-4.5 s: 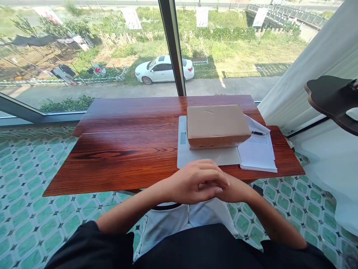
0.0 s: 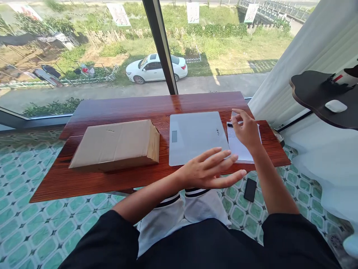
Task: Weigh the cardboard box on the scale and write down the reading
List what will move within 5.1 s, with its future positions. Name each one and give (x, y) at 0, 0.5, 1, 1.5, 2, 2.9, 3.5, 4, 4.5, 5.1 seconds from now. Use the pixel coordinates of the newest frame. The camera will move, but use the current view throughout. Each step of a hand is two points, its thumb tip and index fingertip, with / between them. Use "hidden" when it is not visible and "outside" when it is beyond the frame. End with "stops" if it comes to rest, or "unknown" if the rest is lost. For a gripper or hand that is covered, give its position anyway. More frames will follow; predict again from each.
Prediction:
black pen: (234, 125) (234, 125) (236, 123) (247, 127) (245, 127) (244, 127) (243, 127) (245, 127) stops
left hand: (226, 173)/(240, 173) (246, 174)/(258, 172) (247, 177)/(258, 173) (247, 177)/(257, 171) (247, 175)/(255, 171) stops
right hand: (233, 118)/(232, 111) (245, 124)/(247, 120) (242, 130)/(244, 127) (245, 127)/(247, 129) (239, 131)/(242, 137) stops

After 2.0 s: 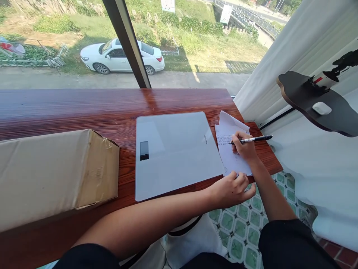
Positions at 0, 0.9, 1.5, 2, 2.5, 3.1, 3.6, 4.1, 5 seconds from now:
black pen: (251, 140) (248, 139) (246, 139) (248, 139) (247, 139) (247, 138) (246, 138) (257, 143) (230, 131)
right hand: (230, 136)/(234, 143) (229, 136)/(234, 144) (230, 135)/(235, 144) (231, 135)/(235, 144) (230, 135)/(235, 144) (231, 136)/(234, 144) (231, 136)/(234, 144) (248, 126)/(247, 128) (236, 131)/(237, 132)

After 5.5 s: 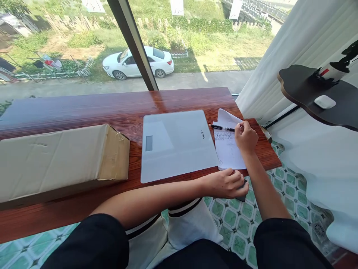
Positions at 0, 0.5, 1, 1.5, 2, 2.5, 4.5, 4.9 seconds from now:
brown cardboard box: (62, 166) (62, 166) (62, 166) (62, 166) (59, 167) (64, 165) (171, 121) (183, 121)
left hand: (237, 188)/(246, 184) (211, 193)/(218, 186) (12, 198)/outside outside outside outside/(7, 177) unknown
right hand: (238, 126)/(239, 128) (238, 127)/(238, 129) (233, 129)/(235, 132) (131, 169)/(134, 149) (92, 178)/(104, 150) (92, 175)/(114, 148) (219, 126)/(203, 113) (223, 123)/(212, 114)

